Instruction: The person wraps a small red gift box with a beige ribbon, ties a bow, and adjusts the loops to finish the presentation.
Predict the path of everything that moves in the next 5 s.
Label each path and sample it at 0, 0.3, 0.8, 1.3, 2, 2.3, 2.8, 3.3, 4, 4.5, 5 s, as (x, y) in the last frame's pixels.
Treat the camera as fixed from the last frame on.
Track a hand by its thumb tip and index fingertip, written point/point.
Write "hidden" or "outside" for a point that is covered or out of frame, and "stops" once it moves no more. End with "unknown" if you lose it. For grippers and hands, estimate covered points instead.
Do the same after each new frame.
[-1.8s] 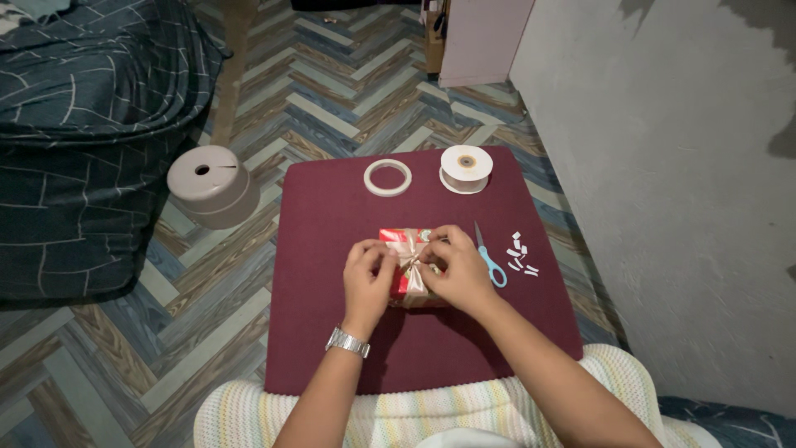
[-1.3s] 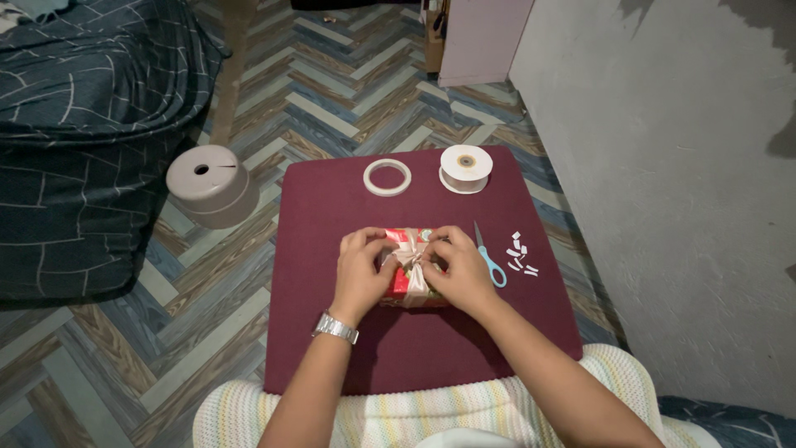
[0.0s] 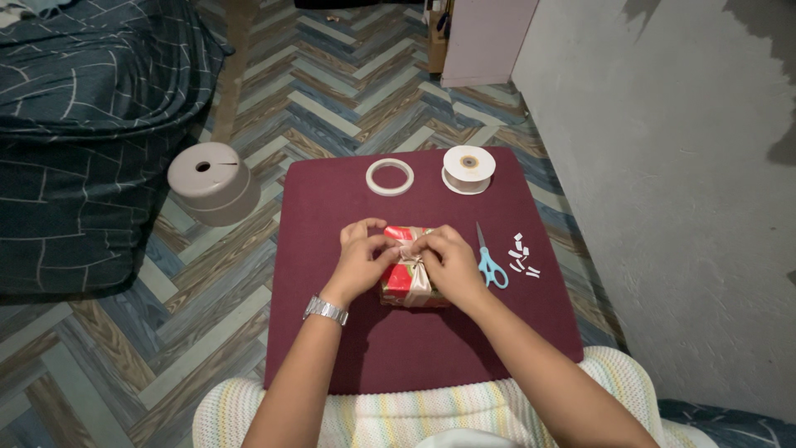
left hand: (399, 254)/(396, 250) (404, 253)/(402, 250) (405, 262)/(397, 258) (410, 261)/(404, 250) (404, 261)/(399, 259) (401, 262)/(397, 257) (406, 259)/(398, 257) (415, 261)/(408, 242) (408, 257)/(403, 255) (408, 261)/(406, 256) (412, 272)/(405, 263)

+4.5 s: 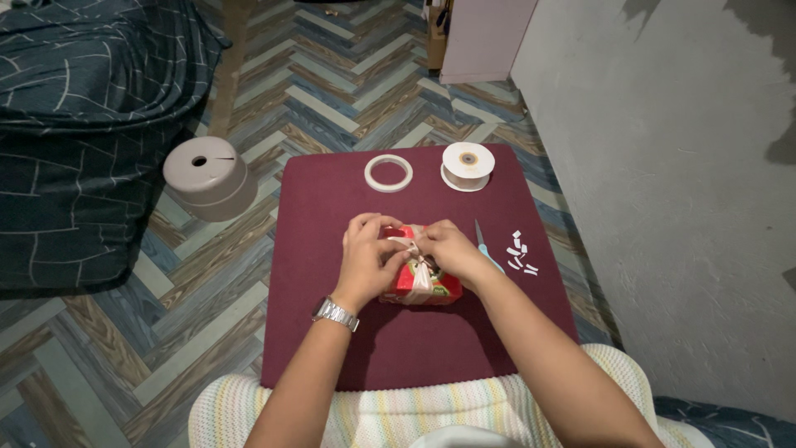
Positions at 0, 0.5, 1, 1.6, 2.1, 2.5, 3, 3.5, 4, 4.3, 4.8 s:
left hand: (409, 257)/(407, 252) (413, 269)/(406, 260) (409, 249)/(393, 254) (406, 253)/(394, 248) (398, 251)/(392, 250) (396, 255)/(390, 251) (405, 257)/(394, 255) (399, 252)/(393, 253) (395, 250)/(393, 252) (395, 256)/(391, 254) (403, 253)/(404, 236)
right hand: (417, 238)/(415, 244) (417, 239)/(417, 244) (420, 222)/(412, 243) (423, 270)/(425, 259) (423, 267)/(429, 263) (449, 246)/(446, 236) (426, 250)/(434, 243) (428, 251)/(435, 246) (434, 248)/(441, 245) (438, 243)/(441, 241) (439, 268)/(434, 256)

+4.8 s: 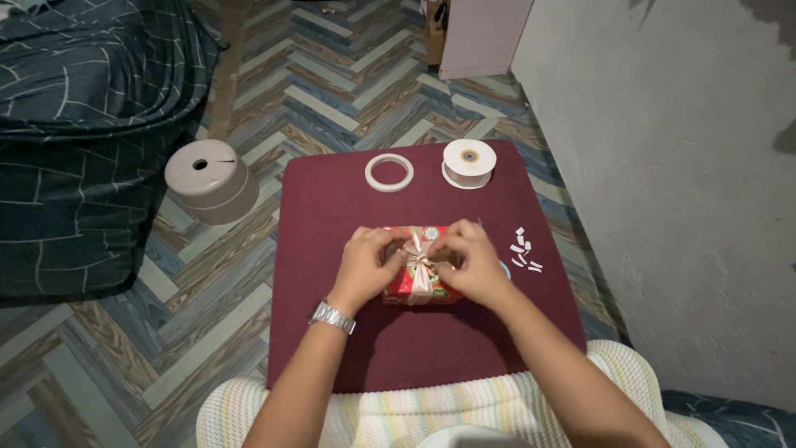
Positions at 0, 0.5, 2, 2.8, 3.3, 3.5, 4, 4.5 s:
left hand: (404, 252)/(405, 235) (406, 249)/(408, 240) (420, 261)/(421, 253) (418, 259)/(418, 254) (394, 257)/(392, 250) (406, 254)/(400, 238) (403, 258)/(396, 245) (406, 260)/(398, 250)
right hand: (440, 267)/(436, 255) (430, 272)/(424, 264) (429, 270)/(430, 260) (446, 273)/(436, 266) (454, 255)/(446, 236) (440, 257)/(435, 246) (417, 266)/(422, 255) (437, 258)/(438, 250)

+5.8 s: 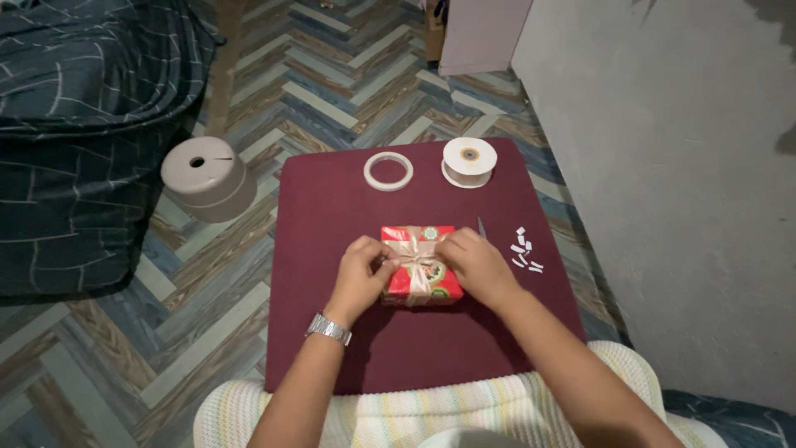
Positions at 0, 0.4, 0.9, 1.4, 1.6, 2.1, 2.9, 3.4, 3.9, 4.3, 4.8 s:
left hand: (397, 262)/(391, 259) (400, 252)/(395, 246) (406, 252)/(400, 251) (401, 250)/(398, 250) (400, 249)/(396, 247) (395, 242)/(390, 240) (402, 243)/(402, 240) (434, 245)/(426, 236) (409, 250)/(400, 243) (422, 246)/(422, 235) (424, 245)/(420, 237)
right hand: (441, 259)/(440, 250) (430, 261)/(428, 250) (418, 264)/(425, 256) (419, 267)/(424, 257) (419, 268)/(425, 257) (449, 240)/(445, 231) (443, 250)/(437, 234) (450, 259)/(455, 235) (444, 244)/(441, 223) (433, 250)/(433, 239) (438, 252)/(437, 243)

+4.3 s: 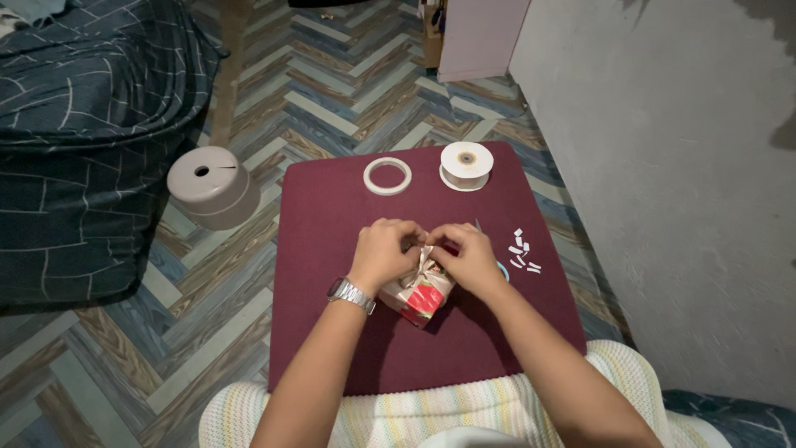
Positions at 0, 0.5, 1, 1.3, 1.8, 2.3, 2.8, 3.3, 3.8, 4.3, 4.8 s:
left hand: (420, 249)/(421, 238) (423, 248)/(419, 240) (420, 246)/(417, 233) (421, 246)/(421, 234) (398, 290)/(382, 270) (400, 247)/(397, 238) (398, 264)/(398, 255) (403, 268)/(397, 261) (400, 265)/(397, 263) (404, 265)/(397, 262) (395, 263)/(394, 262)
right hand: (432, 252)/(432, 242) (437, 254)/(436, 245) (438, 241)/(439, 232) (429, 245)/(430, 233) (445, 250)/(441, 238) (458, 266)/(461, 251) (415, 255)/(416, 247) (423, 252)/(417, 250) (412, 250)/(420, 242) (415, 250)/(420, 253) (415, 248)/(423, 252)

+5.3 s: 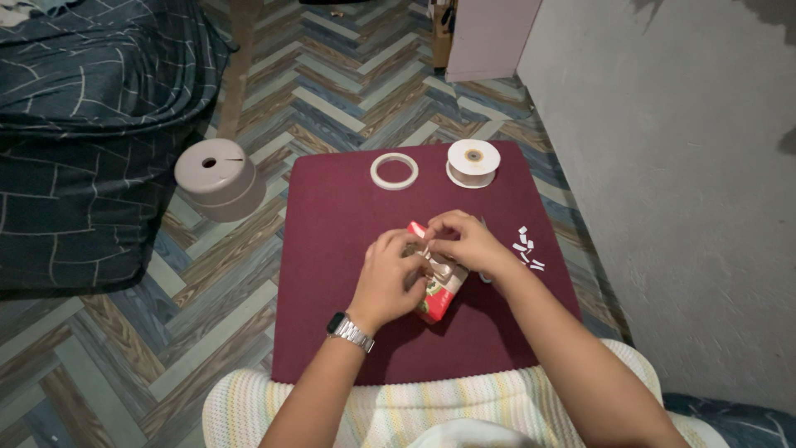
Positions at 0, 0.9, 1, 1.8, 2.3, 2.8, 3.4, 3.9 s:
left hand: (423, 282)/(425, 269) (424, 277)/(413, 263) (428, 277)/(414, 266) (392, 256)/(392, 252) (398, 254)/(384, 249) (412, 266)/(380, 252) (419, 249)/(413, 241) (422, 266)/(420, 260)
right hand: (432, 247)/(430, 239) (430, 271)/(428, 261) (432, 270)/(429, 262) (453, 272)/(448, 259) (461, 258)/(457, 255) (457, 233)/(459, 219) (441, 276)/(443, 267) (440, 274)/(439, 266)

